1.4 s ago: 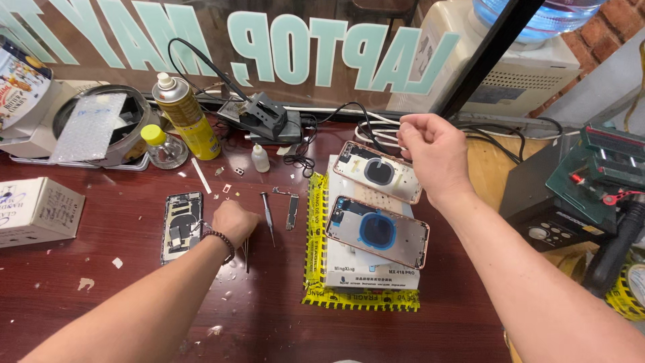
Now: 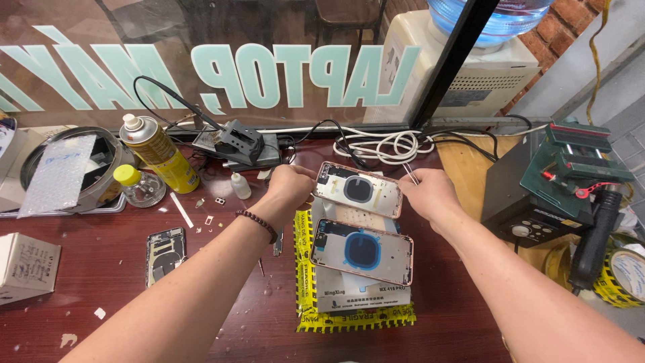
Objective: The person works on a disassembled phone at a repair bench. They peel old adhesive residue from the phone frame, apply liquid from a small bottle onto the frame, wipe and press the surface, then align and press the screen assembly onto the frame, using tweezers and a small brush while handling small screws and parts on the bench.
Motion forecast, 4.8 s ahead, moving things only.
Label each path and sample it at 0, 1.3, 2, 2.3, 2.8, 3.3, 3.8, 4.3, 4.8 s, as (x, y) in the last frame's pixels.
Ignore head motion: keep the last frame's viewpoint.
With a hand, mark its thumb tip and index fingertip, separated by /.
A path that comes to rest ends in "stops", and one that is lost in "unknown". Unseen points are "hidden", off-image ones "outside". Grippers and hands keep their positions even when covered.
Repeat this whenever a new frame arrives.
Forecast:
rose-gold phone housing with black coil: (359, 190) (360, 156) (368, 166) (365, 167) (363, 164) (362, 162) (370, 167) (357, 169) (317, 163)
curved metal tweezers: (412, 176) (357, 128) (348, 133) (345, 131) (346, 132) (348, 132) (386, 113) (375, 113) (393, 138)
left hand: (311, 183)/(319, 179) (300, 107)/(326, 120) (315, 112)/(334, 124) (316, 114)/(334, 126) (310, 108)/(331, 124) (305, 104)/(331, 124) (316, 105)/(343, 123) (316, 99)/(353, 122) (273, 99)/(336, 125)
right hand: (403, 183)/(403, 186) (360, 135)/(353, 135) (353, 143)/(347, 138) (351, 143)/(344, 136) (352, 139)/(345, 134) (361, 140)/(348, 134) (350, 129)/(354, 134) (358, 119)/(362, 127) (365, 114)/(368, 127)

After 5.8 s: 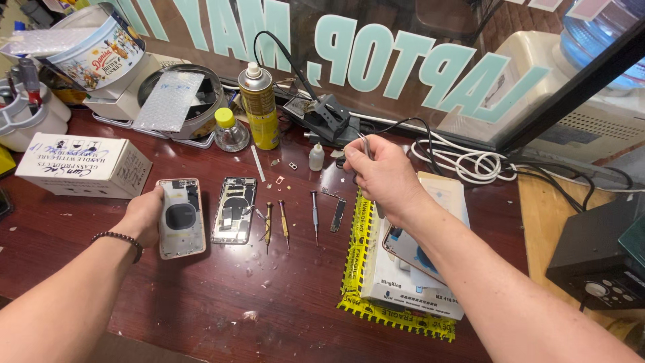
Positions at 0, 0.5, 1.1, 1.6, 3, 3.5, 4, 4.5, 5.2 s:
rose-gold phone housing with blue-ringed coil: (413, 252) (413, 252) (413, 252) (422, 255) (438, 240) (439, 237) stops
curved metal tweezers: (371, 163) (386, 157) (510, 218) (480, 233) (415, 200) (411, 197) stops
left hand: (160, 186)/(174, 196) (187, 176)/(176, 189) (315, 177)/(318, 180) (384, 212)/(398, 210) (388, 200)/(400, 214) (392, 199)/(397, 210) stops
right hand: (348, 150)/(347, 156) (363, 151)/(362, 156) (484, 203)/(482, 208) (464, 230)/(462, 234) (413, 205)/(412, 205) (407, 205)/(408, 203) stops

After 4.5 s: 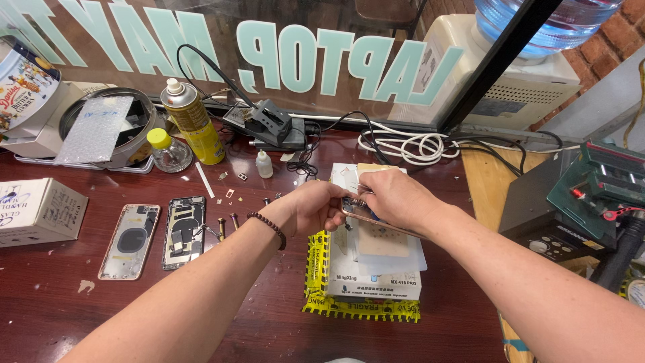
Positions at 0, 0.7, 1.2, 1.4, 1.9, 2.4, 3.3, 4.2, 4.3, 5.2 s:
curved metal tweezers: (363, 188) (362, 190) (361, 189) (365, 189) (372, 193) (379, 191) (381, 197) stops
right hand: (362, 196)/(364, 195) (360, 196)/(362, 194) (359, 197)/(364, 194) (363, 196)/(364, 196) (367, 200)/(364, 195) stops

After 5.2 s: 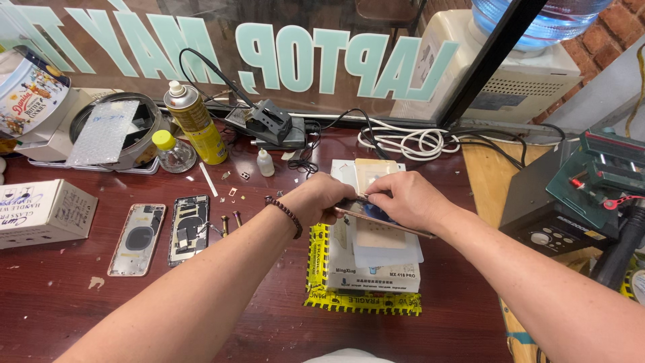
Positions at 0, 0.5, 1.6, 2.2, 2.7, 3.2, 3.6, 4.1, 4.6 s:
curved metal tweezers: (381, 194) (381, 194) (377, 194) (378, 193) (381, 189) (370, 188) (368, 189) (367, 187) (378, 185)
left hand: (356, 193)/(349, 201) (356, 195)/(349, 202) (349, 194)/(346, 202) (348, 193)/(346, 202) (353, 196)/(347, 202) (341, 190)/(347, 202) (343, 191)/(356, 199) (349, 191)/(354, 201) (357, 194)/(349, 202)

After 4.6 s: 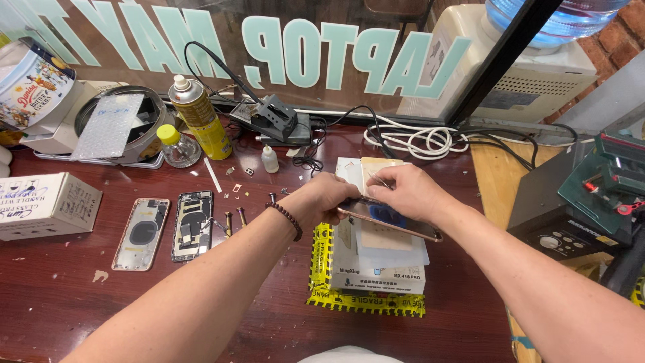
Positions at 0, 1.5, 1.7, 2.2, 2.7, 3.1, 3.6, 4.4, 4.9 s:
curved metal tweezers: (384, 184) (384, 196) (384, 196) (385, 196) (385, 195) (385, 194) (382, 195) stops

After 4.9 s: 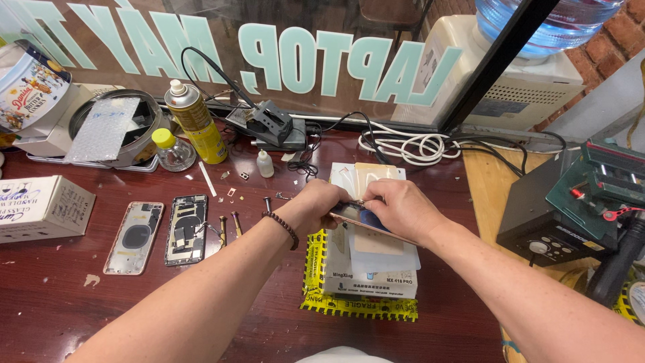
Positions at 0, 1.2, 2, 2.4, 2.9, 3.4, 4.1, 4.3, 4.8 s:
rose-gold phone housing with blue-ringed coil: (374, 222) (374, 221) (382, 211) (384, 200) (386, 201) (399, 198) (423, 181) (394, 206) (381, 222)
curved metal tweezers: (373, 201) (373, 200) (410, 177) (419, 163) (431, 172) (438, 158) (446, 163) (415, 179) (375, 198)
left hand: (348, 196)/(348, 202) (349, 196)/(347, 201) (357, 162)/(364, 169) (360, 126)/(369, 139) (372, 123)/(381, 137) (369, 128)/(384, 137) (363, 124)/(387, 139) (363, 164)/(369, 173) (348, 198)/(350, 203)
right hand: (368, 203)/(367, 201) (370, 204)/(370, 202) (388, 188)/(383, 175) (397, 179)/(392, 148) (399, 182)/(392, 154) (410, 171)/(393, 158) (422, 164)/(394, 155) (403, 185)/(392, 182) (369, 204)/(368, 203)

